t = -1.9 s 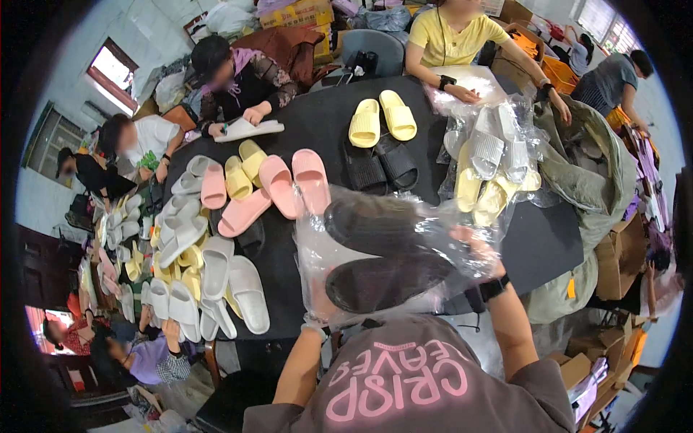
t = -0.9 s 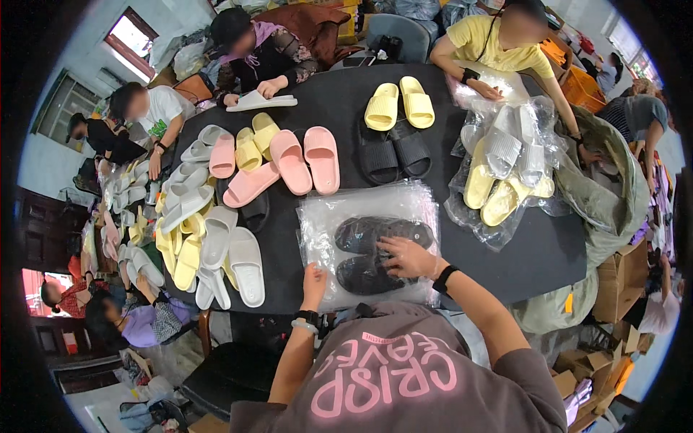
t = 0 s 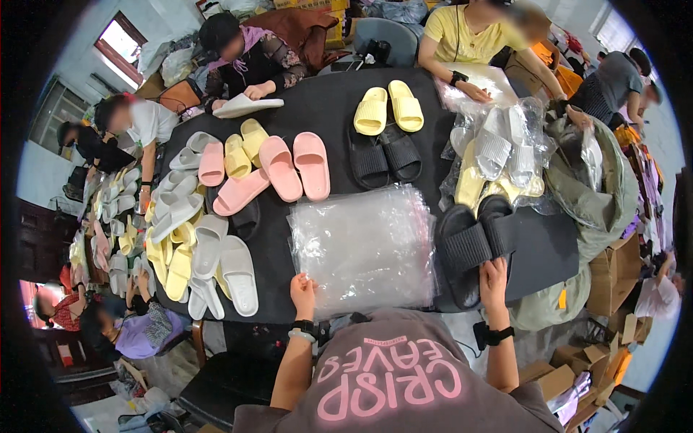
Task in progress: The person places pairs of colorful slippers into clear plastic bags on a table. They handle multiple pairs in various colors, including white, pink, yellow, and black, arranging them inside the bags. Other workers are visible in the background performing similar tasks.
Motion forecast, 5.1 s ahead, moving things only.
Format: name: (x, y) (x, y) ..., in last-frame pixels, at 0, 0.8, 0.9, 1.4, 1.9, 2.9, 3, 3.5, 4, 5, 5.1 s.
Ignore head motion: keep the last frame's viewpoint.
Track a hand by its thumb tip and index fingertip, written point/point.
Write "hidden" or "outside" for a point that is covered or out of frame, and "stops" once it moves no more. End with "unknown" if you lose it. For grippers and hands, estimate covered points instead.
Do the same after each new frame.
pair of black slippers: (476, 244) (397, 249) (397, 252) (394, 250) (399, 248) (375, 241) (376, 240) (352, 224) (238, 173) (245, 174) (245, 174)
left hand: (310, 281)/(305, 274) (315, 281)/(309, 274) (318, 281)/(309, 273) (308, 217)/(309, 220) (346, 285)/(336, 251) (366, 270)/(363, 245) (389, 263)/(390, 241) (365, 244)/(355, 233) (269, 185)/(263, 172) (326, 294)/(309, 275) (326, 296)/(310, 276)
right hand: (482, 268)/(484, 268) (400, 261)/(399, 255) (401, 262)/(401, 256) (396, 267)/(396, 256) (401, 262)/(403, 256) (415, 290)/(407, 268) (418, 291)/(408, 268) (418, 293)/(417, 280) (415, 292)/(410, 280) (432, 290)/(437, 288) (431, 290)/(435, 289)

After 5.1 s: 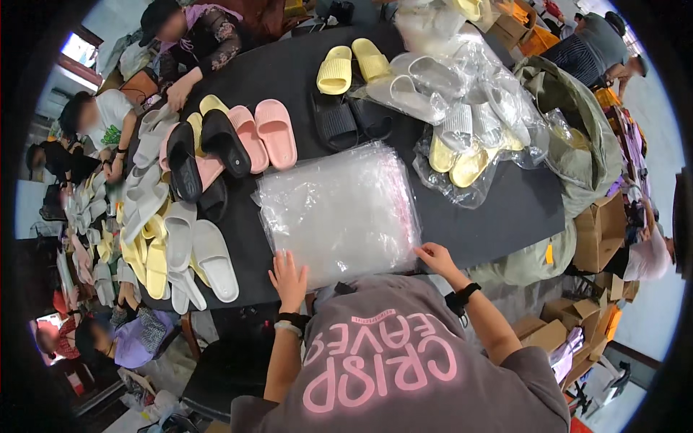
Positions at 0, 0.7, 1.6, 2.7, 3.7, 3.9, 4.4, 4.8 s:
left hand: (306, 269)/(286, 250) (314, 270)/(290, 250) (338, 257)/(315, 222) (315, 247)/(296, 227) (286, 249)/(281, 231) (276, 257)/(268, 240) (275, 272)/(268, 256) (281, 266)/(282, 249)
right hand: (414, 252)/(418, 250) (402, 257)/(404, 254) (396, 255)/(385, 232) (415, 313)/(416, 301) (429, 365)/(430, 364) (453, 338)/(453, 335) unknown

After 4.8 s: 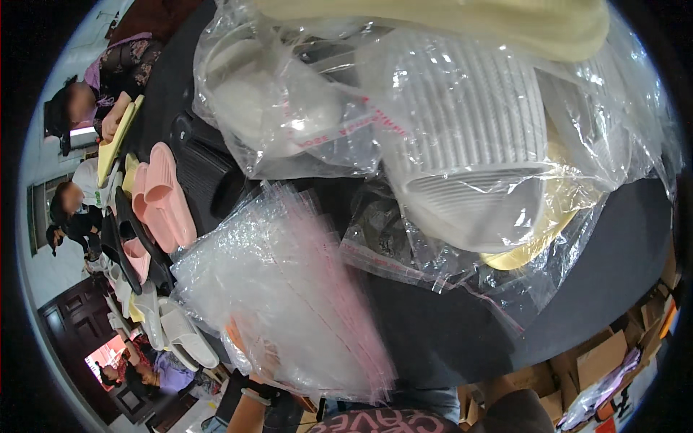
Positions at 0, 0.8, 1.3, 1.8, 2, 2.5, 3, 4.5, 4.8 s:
left hand: (249, 334)/(246, 317) (271, 334)/(244, 313) (261, 326)/(243, 303) (251, 321)/(224, 308) (244, 316)/(218, 303) (239, 321)/(218, 298) (240, 325)/(212, 301) (262, 324)/(232, 311) (262, 327)/(233, 316)

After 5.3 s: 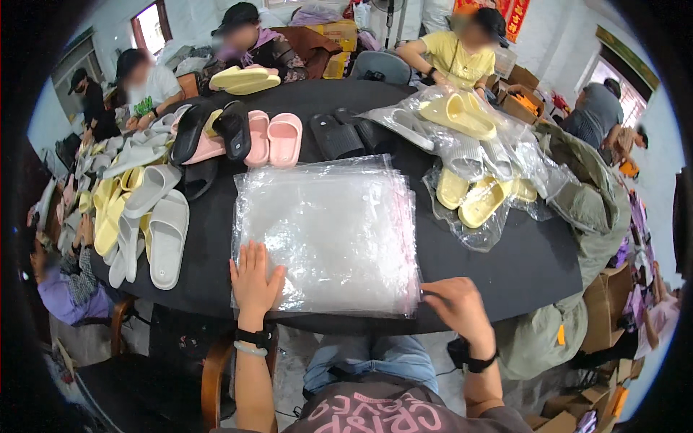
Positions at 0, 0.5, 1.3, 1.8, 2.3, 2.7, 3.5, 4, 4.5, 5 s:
pair of yellow slippers: (470, 196) (470, 196) (470, 196) (474, 206) (427, 219) (312, 228) stops
clear plastic bag: (468, 208) (468, 208) (468, 208) (467, 215) (433, 230) (328, 237) stops
left hand: (280, 270)/(259, 246) (279, 271)/(259, 246) (272, 272)/(252, 247) (272, 271)/(252, 248) (275, 272)/(256, 250) (279, 272)/(265, 248) (211, 251)/(213, 243) (228, 256)/(227, 246) (233, 258)/(234, 242) (234, 266)/(239, 255)
right hand: (431, 298)/(428, 289) outside (499, 220)/(516, 217) (489, 218)/(489, 205) (497, 226)/(468, 193) (429, 198)/(428, 182) (413, 274)/(422, 249) (396, 283)/(418, 249) (398, 287)/(418, 253) (418, 267)/(428, 249)

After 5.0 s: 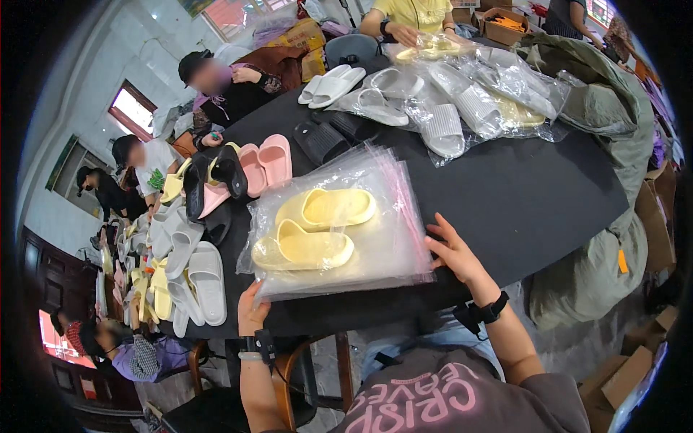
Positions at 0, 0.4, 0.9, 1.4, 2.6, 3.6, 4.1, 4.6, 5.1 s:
stack of clear plastic bags: (338, 225) (339, 228) (366, 251) (376, 248) (366, 244) stops
pair of yellow slippers: (314, 228) (314, 228) (314, 228) (314, 228) (314, 228) (314, 228) (358, 263) (355, 264) (438, 220)
clear plastic bag: (328, 231) (328, 231) (328, 231) (328, 231) (356, 267) (355, 272) (364, 263) (366, 260) (369, 255)
left hand: (268, 289)/(270, 279) (271, 294)/(273, 283) (288, 311)/(290, 298) (275, 308)/(253, 290) (293, 327)/(289, 313) (286, 329)/(274, 314) (315, 305)/(294, 287) (310, 304)/(295, 287) (320, 304)/(298, 286)
right hand: (427, 239)/(439, 216) (408, 239)/(413, 219) (440, 274)/(442, 240) (459, 261)/(468, 221) (438, 298)/(442, 296) (420, 270)/(398, 248) (387, 280)/(367, 263) (340, 282)/(342, 277) (437, 232)/(428, 221)

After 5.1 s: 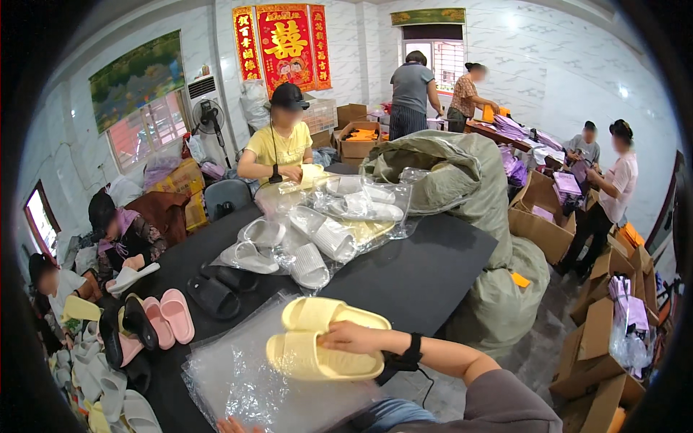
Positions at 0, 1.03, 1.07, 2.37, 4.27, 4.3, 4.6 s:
pair of yellow slippers: (327, 339) (307, 378) (309, 376) (321, 366) (276, 381) (276, 382) (239, 400)
left hand: (256, 431)/(230, 420) (273, 418)/(246, 404) (272, 418)/(245, 405) (241, 417)/(216, 392) (289, 396)/(272, 385) (288, 397)/(271, 386) (257, 424)/(245, 420)
right hand: (326, 348)/(317, 342) (305, 388)/(292, 380) (305, 388)/(291, 381) (321, 373)/(313, 364) (316, 376)/(308, 357) stops

